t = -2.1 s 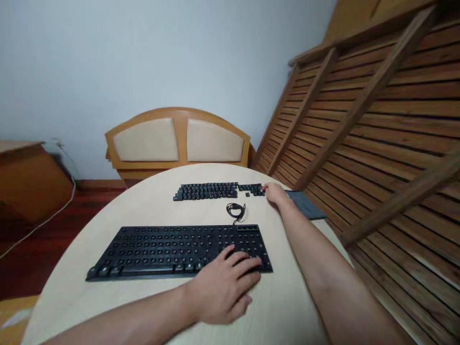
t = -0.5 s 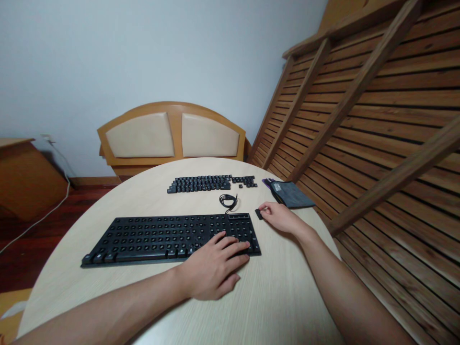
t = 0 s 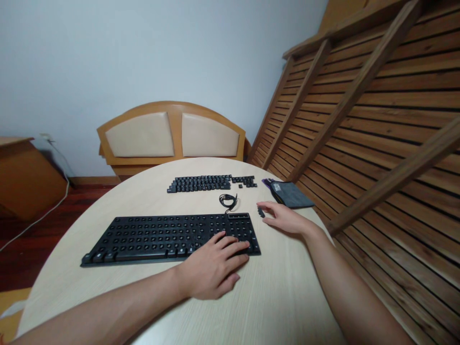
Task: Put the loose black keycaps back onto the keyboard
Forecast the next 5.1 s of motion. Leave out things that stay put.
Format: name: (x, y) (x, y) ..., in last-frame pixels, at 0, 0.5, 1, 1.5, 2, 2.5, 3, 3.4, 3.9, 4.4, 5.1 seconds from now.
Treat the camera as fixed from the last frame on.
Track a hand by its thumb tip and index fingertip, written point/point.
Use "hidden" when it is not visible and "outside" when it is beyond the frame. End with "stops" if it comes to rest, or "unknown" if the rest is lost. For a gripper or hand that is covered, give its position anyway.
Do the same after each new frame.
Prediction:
tall black keycap: (261, 213) (256, 222) (254, 229) stops
tall black keycap: (255, 185) (255, 185) (255, 185) (255, 185) (255, 185) (255, 185) (255, 185) (255, 185) (255, 184) (260, 196) (254, 237)
left hand: (239, 279)/(250, 260) (239, 279)/(250, 260) (239, 278)/(250, 260) (239, 278)/(250, 259) (239, 278)/(251, 260) (239, 278)/(251, 260) (239, 279)/(250, 260) (240, 279)/(250, 260) (237, 275)/(247, 262) (236, 273)/(247, 263) (235, 267)/(242, 263)
right hand: (263, 219)/(255, 205) (260, 229)/(252, 218) (257, 236)/(247, 227) (256, 236)/(246, 228) (255, 235)/(246, 230) (254, 234)/(248, 233) (253, 230)/(255, 237) (259, 203)/(257, 198) (257, 190)/(257, 182) (260, 198)/(260, 198) (256, 241)/(253, 237)

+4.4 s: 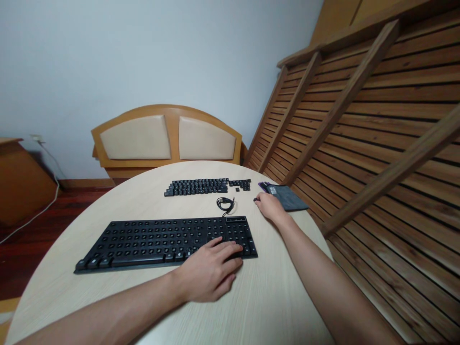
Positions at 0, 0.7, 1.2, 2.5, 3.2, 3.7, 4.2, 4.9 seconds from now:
tall black keycap: (256, 199) (252, 240) (251, 241) (251, 241) (251, 245) stops
right hand: (257, 201)/(257, 201) (253, 244)/(250, 240) (251, 246)/(247, 243) (252, 244)/(247, 241) (249, 244)/(249, 247) (250, 246)/(249, 247) (252, 199)/(250, 194) (255, 197)/(253, 194)

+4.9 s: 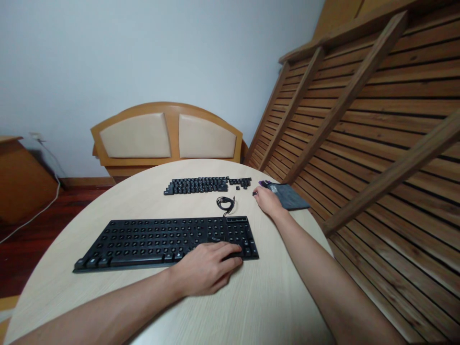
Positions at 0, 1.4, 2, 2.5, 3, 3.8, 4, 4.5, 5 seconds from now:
small black keycap: (254, 194) (241, 238) stops
left hand: (231, 270)/(242, 263) (230, 263)/(234, 263) (229, 265)/(234, 262) (231, 267)/(236, 262) (228, 274)/(242, 253) (230, 272)/(240, 256) stops
right hand: (256, 196)/(253, 193) (240, 244)/(239, 241) (239, 242)/(239, 243) (241, 239)/(240, 243) (241, 241)/(241, 243) (245, 197)/(243, 189) (245, 196)/(243, 187) (247, 198)/(246, 191) (246, 196)/(247, 187)

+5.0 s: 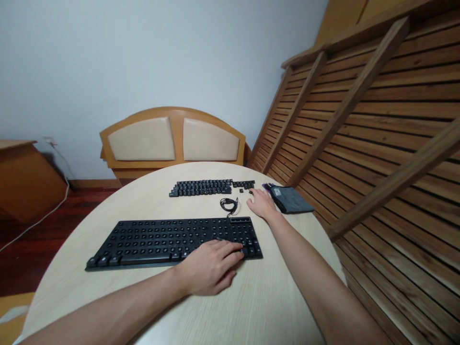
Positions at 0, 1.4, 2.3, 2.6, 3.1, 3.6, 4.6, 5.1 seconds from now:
black keyboard: (175, 242) (175, 242) (175, 242) (175, 242) (175, 242) (175, 242) (208, 241) (216, 240)
small black keycap: (251, 192) (255, 211) (239, 242) (238, 242) (237, 242) (237, 244) hidden hidden
left hand: (234, 274)/(244, 258) (231, 265)/(240, 257) (226, 260)/(233, 257) (226, 257)/(230, 256) (225, 252)/(226, 241) (225, 251)/(226, 242) (228, 258)/(232, 240) (229, 258)/(232, 241)
right hand: (250, 199)/(250, 190) (255, 214)/(252, 211) (239, 244)/(234, 243) (239, 245)/(233, 243) (238, 243)/(234, 245) (236, 244)/(233, 244) (264, 239)/(264, 240) (249, 195)/(248, 194)

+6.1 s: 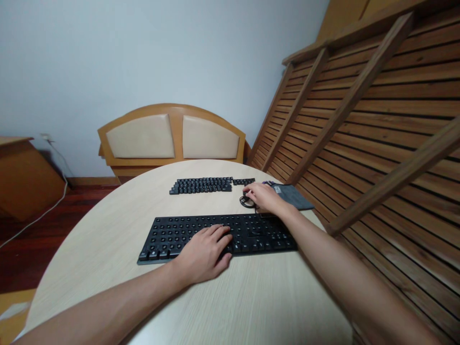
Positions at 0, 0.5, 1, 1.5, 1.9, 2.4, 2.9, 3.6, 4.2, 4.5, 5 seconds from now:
small square black keycap: (245, 193) (262, 235) (260, 238) (259, 238) (258, 238) (258, 239) hidden hidden hidden hidden hidden
long black keycap: (226, 190) (226, 190) (226, 190) (226, 190) (226, 190) (226, 190) (226, 190) (226, 190) (226, 190) (225, 191) (232, 205)
right hand: (247, 194)/(243, 192) (264, 237)/(258, 235) (262, 240)/(257, 238) (262, 239)/(255, 240) (262, 238)/(255, 239) (259, 237)/(257, 241) (237, 214)/(239, 201) (241, 195)/(245, 193) (231, 191)/(227, 187) (230, 191)/(228, 189) (236, 206)/(234, 206)

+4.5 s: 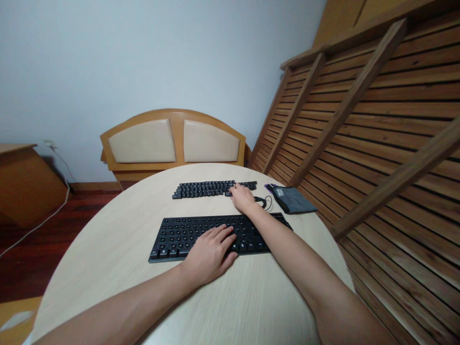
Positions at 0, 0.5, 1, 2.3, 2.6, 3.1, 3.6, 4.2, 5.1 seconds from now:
long black keycap: (228, 195) (236, 209) (242, 235) (242, 239) stops
wide black keycap: (176, 197) (176, 197) (176, 197) (176, 197) (176, 197) (176, 197) (176, 197) (176, 196) (168, 203)
left hand: (236, 254)/(237, 238) (235, 251)/(237, 234) (235, 252)/(239, 231) (235, 257)/(241, 238) (234, 257)/(241, 238) (236, 259)/(241, 240) (235, 259)/(241, 240) (175, 199)/(178, 194) (168, 205)/(170, 203)
right hand: (233, 195)/(231, 192) (240, 210)/(237, 209) (246, 237)/(241, 236) (248, 238)/(245, 240) (247, 239)/(244, 240) (248, 241)/(245, 240) (246, 241)/(244, 238) (245, 253)/(242, 240) (245, 249)/(243, 237)

